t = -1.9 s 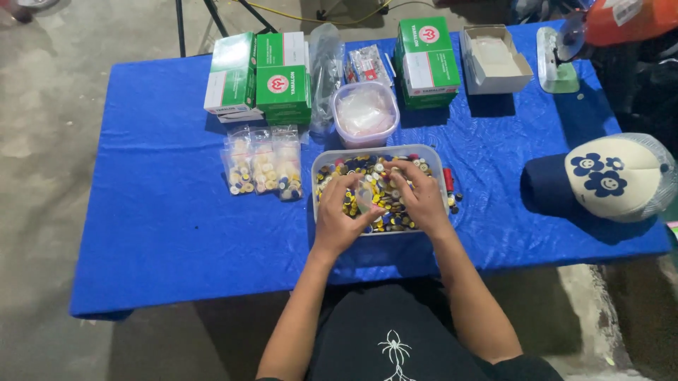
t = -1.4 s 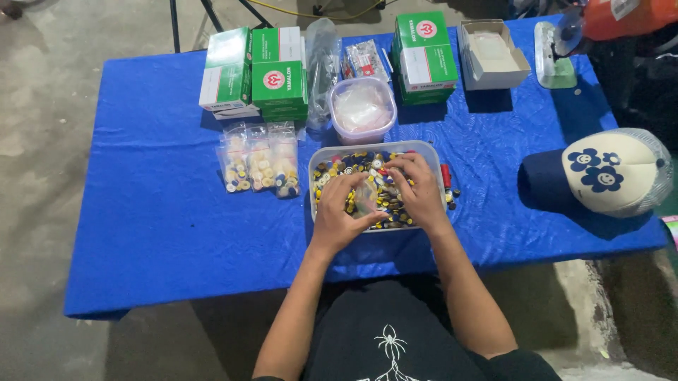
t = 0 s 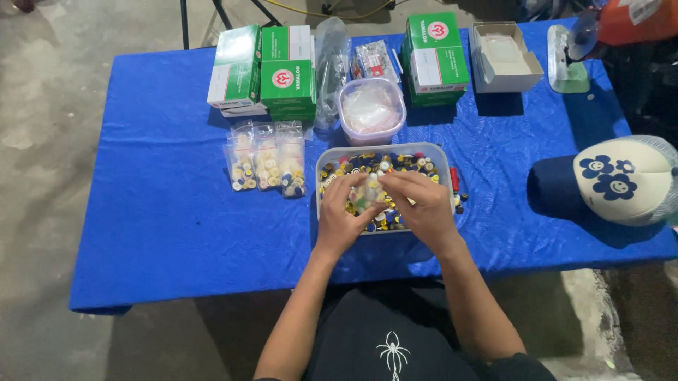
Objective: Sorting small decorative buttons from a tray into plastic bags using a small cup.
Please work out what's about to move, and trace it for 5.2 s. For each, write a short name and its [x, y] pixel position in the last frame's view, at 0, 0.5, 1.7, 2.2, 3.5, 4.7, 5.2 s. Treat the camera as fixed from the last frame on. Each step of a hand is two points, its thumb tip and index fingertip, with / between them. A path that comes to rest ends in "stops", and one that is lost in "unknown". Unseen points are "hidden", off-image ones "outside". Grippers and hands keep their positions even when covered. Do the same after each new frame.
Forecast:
small clear plastic zip bag: [363, 196] [362, 197] [341, 181] [344, 181] [364, 175] [369, 182] [377, 191]
left hand: [389, 206]/[368, 176] [386, 204]/[362, 179] [352, 185]/[348, 185] [350, 189]/[344, 186] [384, 186]/[371, 152] [392, 189]/[372, 166] [366, 182]/[367, 150]
right hand: [386, 184]/[376, 178] [386, 187]/[375, 165] [387, 198]/[382, 193] [378, 192]/[373, 179] [392, 181]/[393, 176] [392, 184]/[394, 167] [381, 206]/[382, 187]

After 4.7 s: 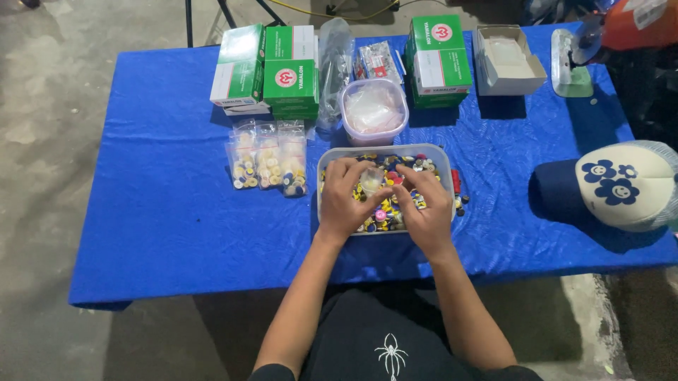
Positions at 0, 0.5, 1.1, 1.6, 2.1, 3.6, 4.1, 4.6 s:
small clear plastic zip bag: [370, 182] [378, 191] [391, 176] [356, 165] [375, 180] [375, 192] [371, 195] [369, 200]
left hand: [393, 189]/[373, 165] [367, 181]/[369, 149] [387, 188]/[377, 149] [367, 173]/[360, 176] [373, 183]/[369, 184] [395, 197]/[375, 169] [394, 209]/[370, 182] [391, 209]/[368, 189]
right hand: [393, 184]/[395, 167] [381, 206]/[383, 187] [392, 193]/[401, 176] [386, 201]/[380, 181] [395, 193]/[387, 183] [402, 187]/[394, 187] [412, 182]/[397, 184] [378, 188]/[364, 172]

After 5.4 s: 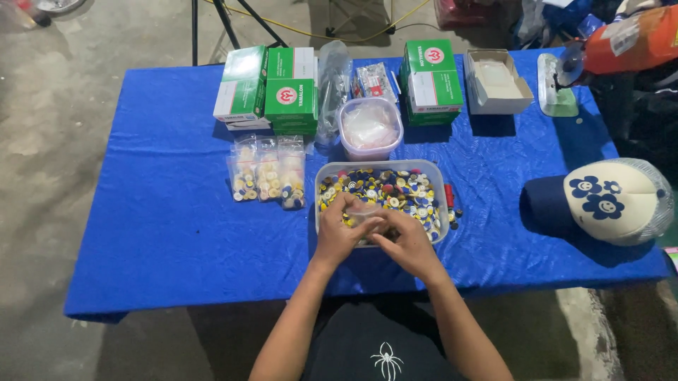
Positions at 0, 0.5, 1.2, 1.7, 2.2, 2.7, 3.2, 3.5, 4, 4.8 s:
small clear plastic zip bag: [366, 219] [379, 194] [341, 178] [333, 176] [297, 180] [320, 178] [358, 198] [357, 200] [356, 200] [361, 208]
left hand: [381, 221]/[356, 212] [379, 213]/[364, 215] [347, 192]/[336, 201] [342, 186]/[334, 191] [299, 191]/[303, 191] [327, 185]/[323, 192] [358, 209]/[351, 205] [355, 214]/[349, 210] [348, 217]/[354, 187] [367, 214]/[363, 186]
right hand: [367, 236]/[368, 220] [376, 227]/[383, 203] [390, 206]/[392, 193] [359, 210]/[357, 196] [333, 205]/[331, 187] [364, 191]/[357, 189] [405, 196]/[393, 184] [429, 197]/[404, 185] [396, 207]/[396, 203] [403, 223]/[395, 217]

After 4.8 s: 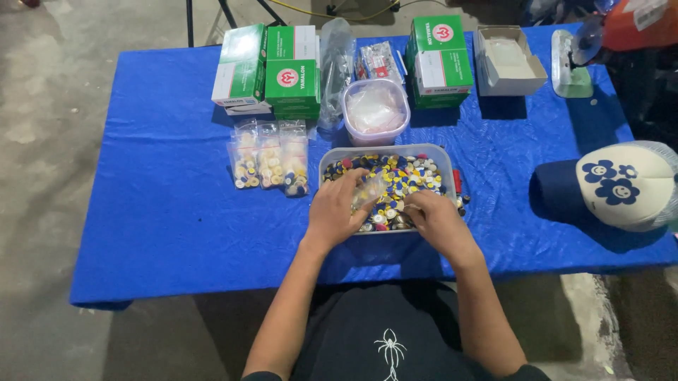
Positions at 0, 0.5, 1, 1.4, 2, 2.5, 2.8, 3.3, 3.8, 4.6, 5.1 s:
small clear plastic zip bag: [367, 195] [368, 197] [365, 197] [367, 197] [373, 213] [370, 206] [369, 192] [376, 200] [373, 203] [372, 200] [366, 201]
left hand: [372, 201]/[368, 173] [384, 210]/[370, 176] [387, 214]/[369, 176] [385, 212]/[369, 177] [385, 212]/[372, 180] [379, 223]/[378, 194] [377, 193]/[376, 173] [394, 215]/[379, 184] [393, 218]/[375, 185] [390, 215]/[370, 190] [384, 194]/[360, 187]
right hand: [409, 210]/[401, 204] [398, 208]/[394, 199] [401, 204]/[402, 199] [395, 213]/[387, 197] [395, 209]/[398, 202] [395, 207]/[400, 202] [397, 205]/[401, 200] [404, 185]/[404, 181] [383, 191]/[376, 182] [386, 184]/[363, 171] [369, 232]/[378, 190]

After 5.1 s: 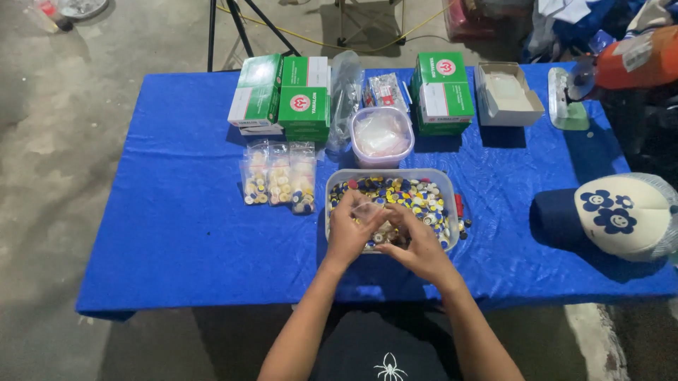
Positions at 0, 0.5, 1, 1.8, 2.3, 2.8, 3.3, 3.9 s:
small clear plastic zip bag: [373, 219] [395, 211] [389, 216] [389, 214] [350, 189] [336, 182] [356, 193] [374, 207]
left hand: [391, 213]/[368, 206] [393, 227]/[383, 225] [396, 222]/[383, 220] [391, 218]/[383, 223] [353, 189]/[356, 189] [334, 178]/[342, 166] [352, 185]/[362, 174] [389, 206]/[387, 185]
right hand: [375, 249]/[385, 209] [392, 231]/[390, 215] [397, 223]/[393, 218] [396, 223]/[396, 226] [405, 201]/[400, 196] [356, 229]/[353, 217] [394, 205]/[391, 194] [424, 184]/[410, 185]

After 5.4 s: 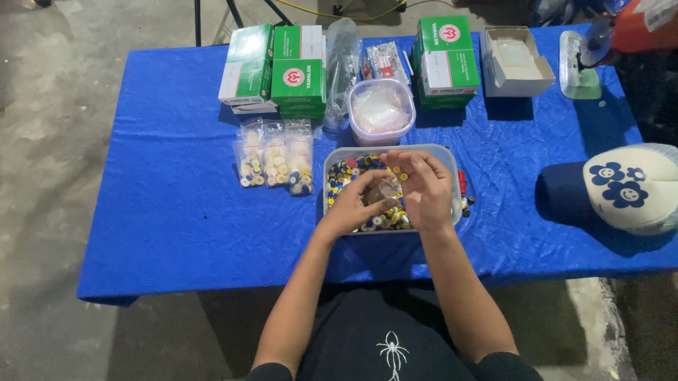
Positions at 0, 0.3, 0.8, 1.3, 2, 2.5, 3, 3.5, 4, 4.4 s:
small clear plastic zip bag: [382, 190] [370, 182] [385, 192] [387, 192] [393, 198] [396, 203] [393, 204] [395, 210] [396, 212] [390, 207]
handful of yellow buttons: [399, 174] [394, 183] [386, 196] [390, 190] [395, 187] [394, 192] hidden hidden hidden hidden
left hand: [399, 202]/[394, 176] [372, 170]/[381, 157] [369, 168]/[382, 158] [390, 197]/[377, 169] [391, 194]/[391, 188] [394, 200]/[389, 203] [389, 196]/[387, 201] [391, 190]/[386, 204] [387, 186]/[385, 206] [378, 179]/[387, 188]
right hand: [416, 156]/[401, 154] [428, 165]/[416, 154] [375, 213]/[385, 179] [385, 206]/[390, 184] [399, 192]/[399, 197] [401, 191]/[400, 201] [400, 193]/[400, 200] [397, 199]/[396, 205] [401, 201]/[401, 208] [395, 198]/[395, 194]

